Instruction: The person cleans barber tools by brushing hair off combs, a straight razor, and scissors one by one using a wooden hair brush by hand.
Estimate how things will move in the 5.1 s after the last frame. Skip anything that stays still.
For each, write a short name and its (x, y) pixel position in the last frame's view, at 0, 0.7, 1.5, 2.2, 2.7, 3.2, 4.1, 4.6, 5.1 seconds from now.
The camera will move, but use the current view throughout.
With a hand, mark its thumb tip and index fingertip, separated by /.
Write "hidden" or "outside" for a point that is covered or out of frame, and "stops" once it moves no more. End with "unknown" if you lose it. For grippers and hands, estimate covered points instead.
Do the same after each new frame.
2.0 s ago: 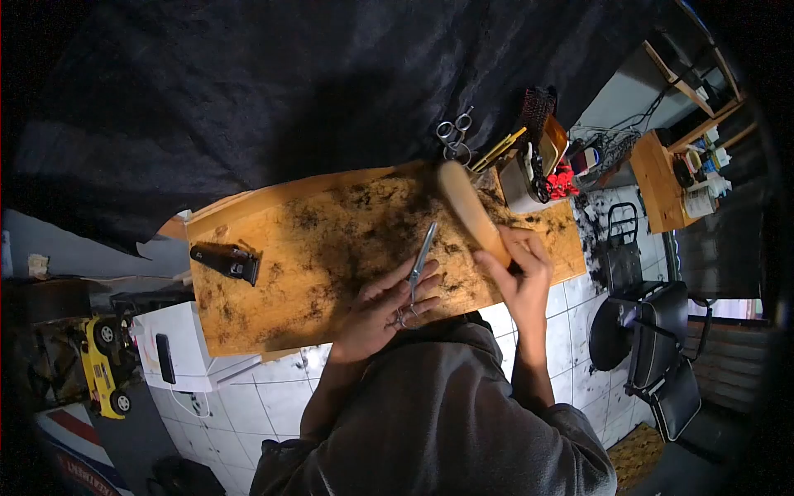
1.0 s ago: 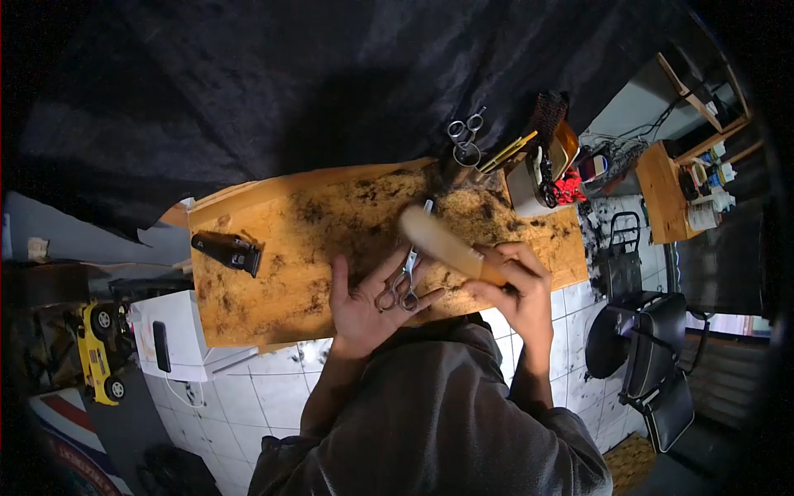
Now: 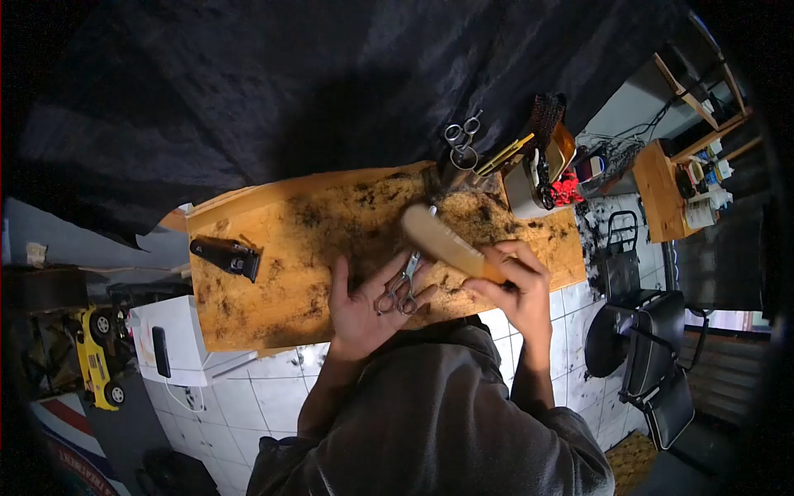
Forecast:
wooden hair brush: (452, 246) (468, 227) (412, 312) (459, 243) (525, 237) (475, 242) (431, 281) (433, 276) (432, 286)
silver thinning scissors: (411, 268) (411, 268) (416, 259) (409, 248) (413, 262) (394, 256) (428, 256) (426, 251) (418, 258)
left hand: (337, 257)/(416, 249) (337, 257)/(415, 248) (343, 253)/(421, 242) (413, 267)/(411, 228) (389, 269)/(387, 244) (399, 266)/(385, 233) (415, 296)/(414, 263) (414, 292)/(419, 261) (410, 297)/(416, 268)
right hand: (469, 284)/(483, 257) (471, 280)/(489, 247) (444, 330)/(445, 300) (429, 294)/(444, 258) (471, 270)/(468, 263) (447, 283)/(450, 260) (451, 309)/(460, 272) stops

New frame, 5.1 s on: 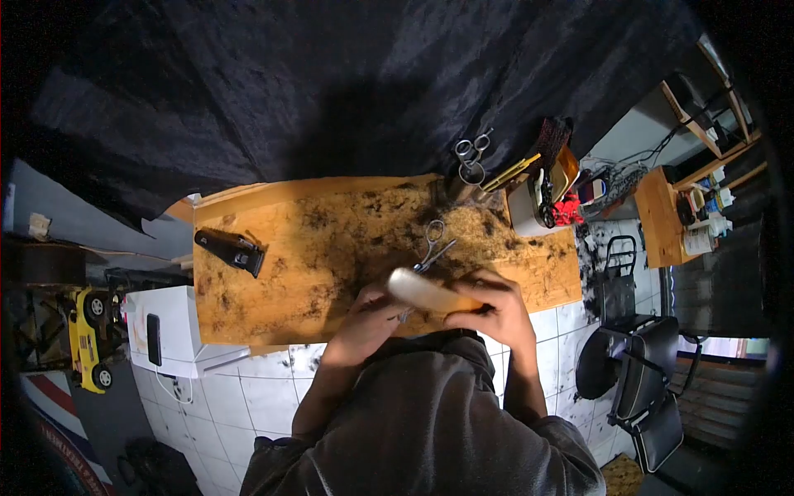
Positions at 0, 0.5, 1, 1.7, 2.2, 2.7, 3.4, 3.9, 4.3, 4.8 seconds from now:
wooden hair brush: (433, 295) (428, 285) (428, 273) (399, 330) (404, 338) (408, 331) (438, 260) (460, 249) (433, 296) (473, 246)
silver thinning scissors: (421, 267) (420, 261) (399, 269) (385, 251) (389, 252) (386, 254) (398, 271) (405, 278) (415, 263) (407, 270)
left hand: (411, 303)/(418, 276) (407, 308)/(411, 276) (351, 257)/(404, 248) (321, 247)/(393, 235) (318, 243)/(396, 233) (314, 247)/(392, 236) (323, 252)/(406, 252) (378, 273)/(416, 253) (410, 296)/(417, 256) (398, 279)/(412, 267)
right hand: (452, 318)/(462, 284) (450, 307)/(463, 277) (441, 305)/(452, 276) (432, 348)/(433, 314) (435, 350)/(431, 319) (438, 351)/(433, 318) (447, 298)/(456, 267) (467, 287)/(478, 255) (452, 324)/(457, 288) (475, 286)/(484, 258)

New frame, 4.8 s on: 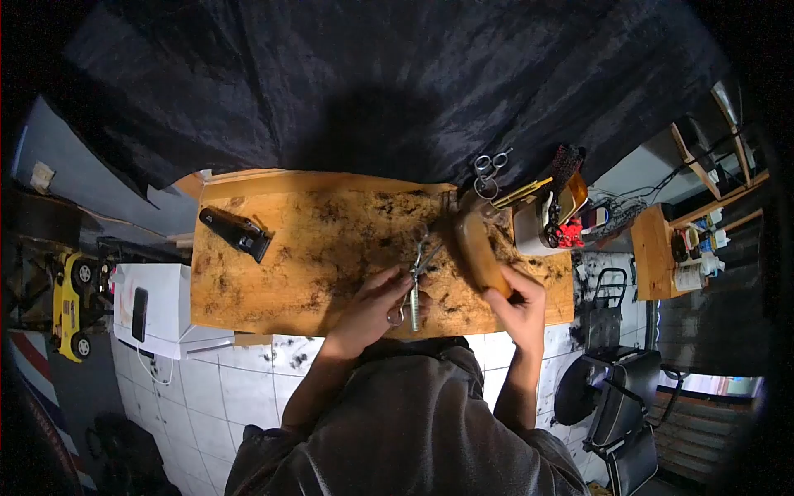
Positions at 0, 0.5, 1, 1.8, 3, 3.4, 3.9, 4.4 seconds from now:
wooden hair brush: (481, 257) (432, 311) (473, 254) (459, 263) (432, 271) (421, 308) (430, 292) (431, 276)
silver thinning scissors: (416, 273) (399, 273) (418, 294) (416, 304) (394, 272) (388, 263) (390, 259) (393, 275)
left hand: (406, 280)/(419, 271) (360, 250)/(420, 253) (429, 302)/(441, 274) (430, 327)/(441, 274) (333, 240)/(413, 240) (323, 233)/(409, 228) (337, 232)/(417, 234) (335, 232)/(419, 233)
right hand: (480, 294)/(490, 269) (447, 341)/(451, 308) (473, 288)/(489, 261) (463, 296)/(480, 270) (443, 305)/(450, 283) (438, 337)/(444, 311) (445, 324)/(455, 296) (440, 318)/(450, 290)

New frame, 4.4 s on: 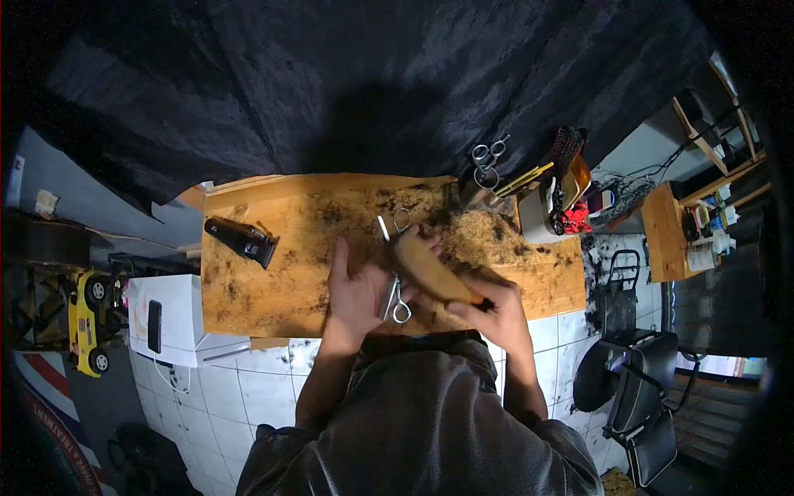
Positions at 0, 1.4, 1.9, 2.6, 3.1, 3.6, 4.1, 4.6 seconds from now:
wooden hair brush: (434, 272) (487, 241) (439, 291) (467, 242) (429, 327) (444, 338) (511, 267) (507, 283)
silver thinning scissors: (396, 273) (413, 288) (427, 265) (422, 288) (417, 264) (424, 262) (430, 272) (424, 285)
left hand: (334, 234)/(419, 228) (406, 272)/(429, 262) (426, 304)/(430, 262) (416, 320)/(418, 252) (351, 237)/(415, 235) (389, 249)/(419, 237) (397, 279)/(430, 257) (413, 284)/(439, 278)
right hand: (446, 314)/(455, 285) (486, 274)/(503, 249) (457, 320)/(468, 289) (475, 282)/(492, 257) (443, 354)/(440, 319) (457, 364)/(452, 327) (505, 294)/(509, 276) (496, 309)/(498, 287)

